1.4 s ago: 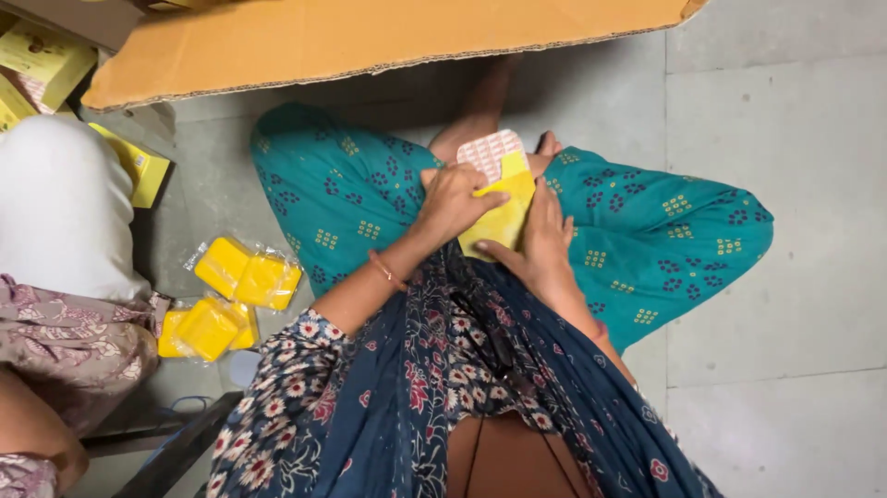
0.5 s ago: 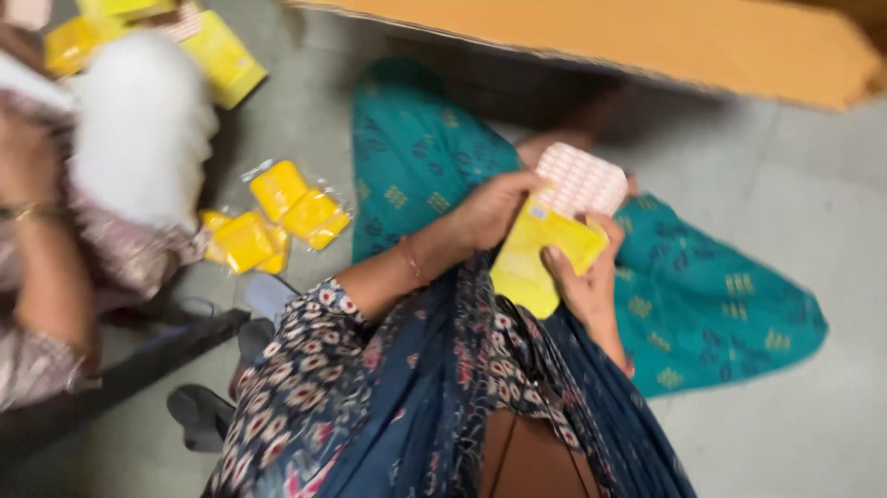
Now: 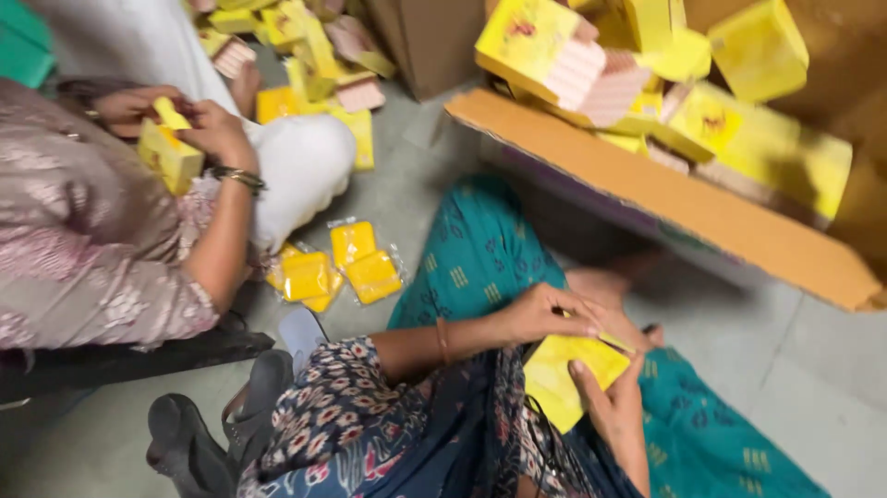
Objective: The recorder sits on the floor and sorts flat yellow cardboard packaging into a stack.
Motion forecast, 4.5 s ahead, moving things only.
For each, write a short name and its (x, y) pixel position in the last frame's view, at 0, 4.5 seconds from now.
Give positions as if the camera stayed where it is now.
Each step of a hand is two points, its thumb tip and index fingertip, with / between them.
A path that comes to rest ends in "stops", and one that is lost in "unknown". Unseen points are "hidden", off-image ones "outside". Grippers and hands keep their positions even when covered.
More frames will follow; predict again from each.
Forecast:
left hand: (589, 331)/(597, 328) (746, 163)/(725, 161)

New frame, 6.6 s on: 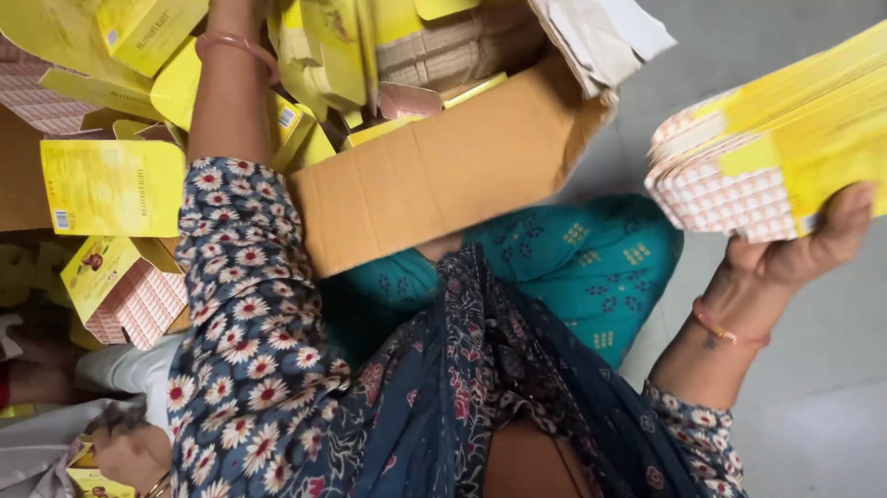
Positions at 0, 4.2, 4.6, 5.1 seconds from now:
stack of flat yellow cartons: (797, 145) (574, 294) (625, 328) (625, 310)

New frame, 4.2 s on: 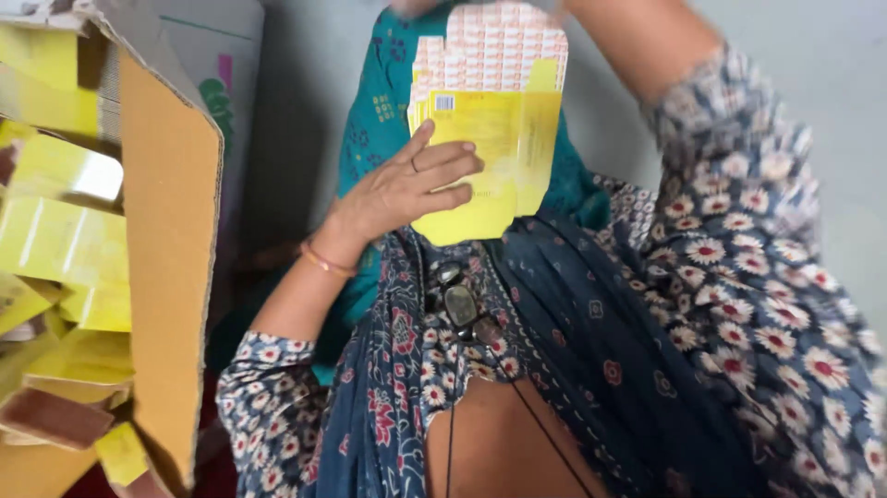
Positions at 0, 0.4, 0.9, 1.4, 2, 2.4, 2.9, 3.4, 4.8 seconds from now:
stack of flat yellow cartons: (488, 131) (490, 139) (481, 144) (84, 496) outside outside outside outside outside
left hand: (448, 194)/(460, 192) (469, 198)/(494, 190) (476, 219)/(420, 136) (337, 301)/(239, 220) (283, 412)/(250, 366) (289, 362)/(269, 336) (300, 367)/(263, 338) (321, 364)/(227, 351) (199, 421)/(205, 387)

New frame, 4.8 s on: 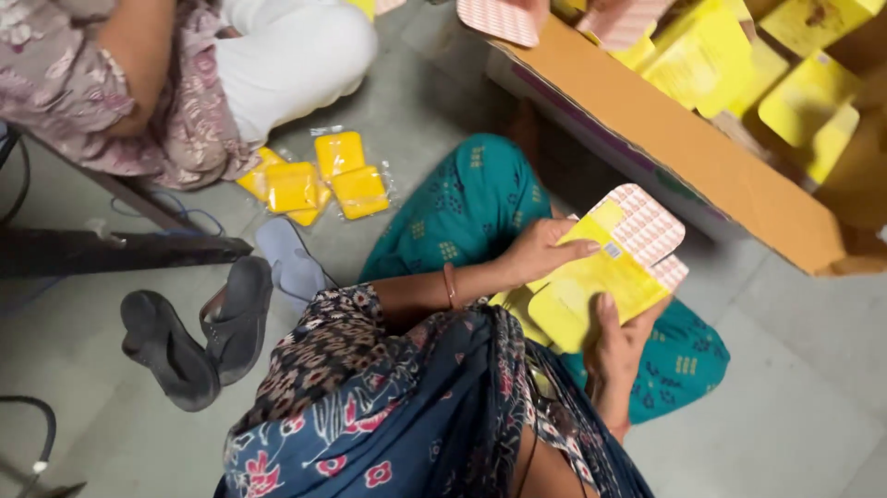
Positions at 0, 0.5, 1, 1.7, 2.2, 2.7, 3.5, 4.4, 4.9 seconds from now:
yellow carton with patterned flap: (599, 277) (542, 298) (532, 310) hidden hidden hidden hidden hidden hidden
yellow carton with patterned flap: hidden hidden hidden hidden (584, 296) (576, 291) (553, 297) (526, 295) (360, 41)
left hand: (592, 243)/(596, 239) (541, 259)/(573, 230) (541, 263)/(548, 254) (550, 296)/(568, 275) (570, 298)/(612, 276) (615, 289)/(603, 275) (563, 231)/(585, 244) (530, 258)/(535, 245) (374, 78)/outside
right hand: (605, 297)/(665, 268) (548, 299)/(569, 283) (543, 301)/(611, 272) (630, 299)/(688, 288) (620, 312)/(682, 300) (566, 299)/(625, 260) (548, 307)/(586, 281) (522, 300)/(598, 257) (587, 283)/(640, 262)

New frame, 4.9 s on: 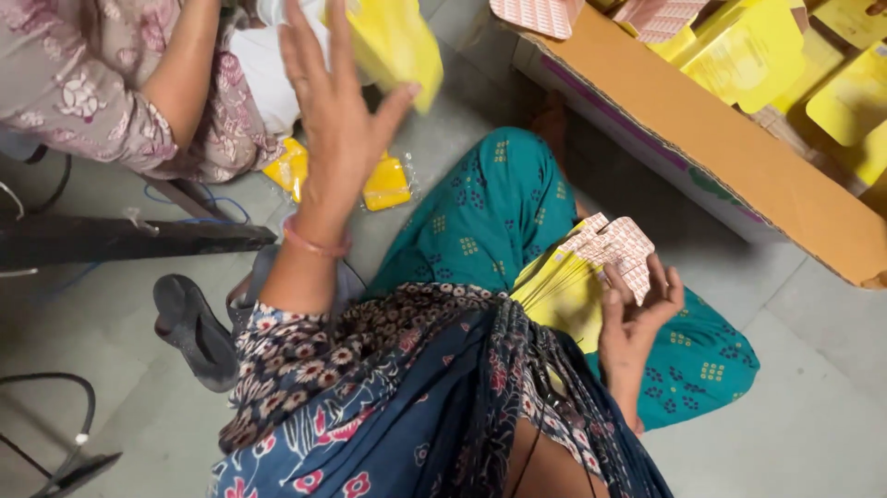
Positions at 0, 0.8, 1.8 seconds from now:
yellow carton with patterned flap: hidden (611, 291) (589, 282)
left hand: (405, 80)/(332, 1) (627, 296)/(598, 287) (593, 231)/(617, 238)
right hand: (613, 290)/(670, 270) (580, 314)/(669, 291) (589, 287)/(629, 265)

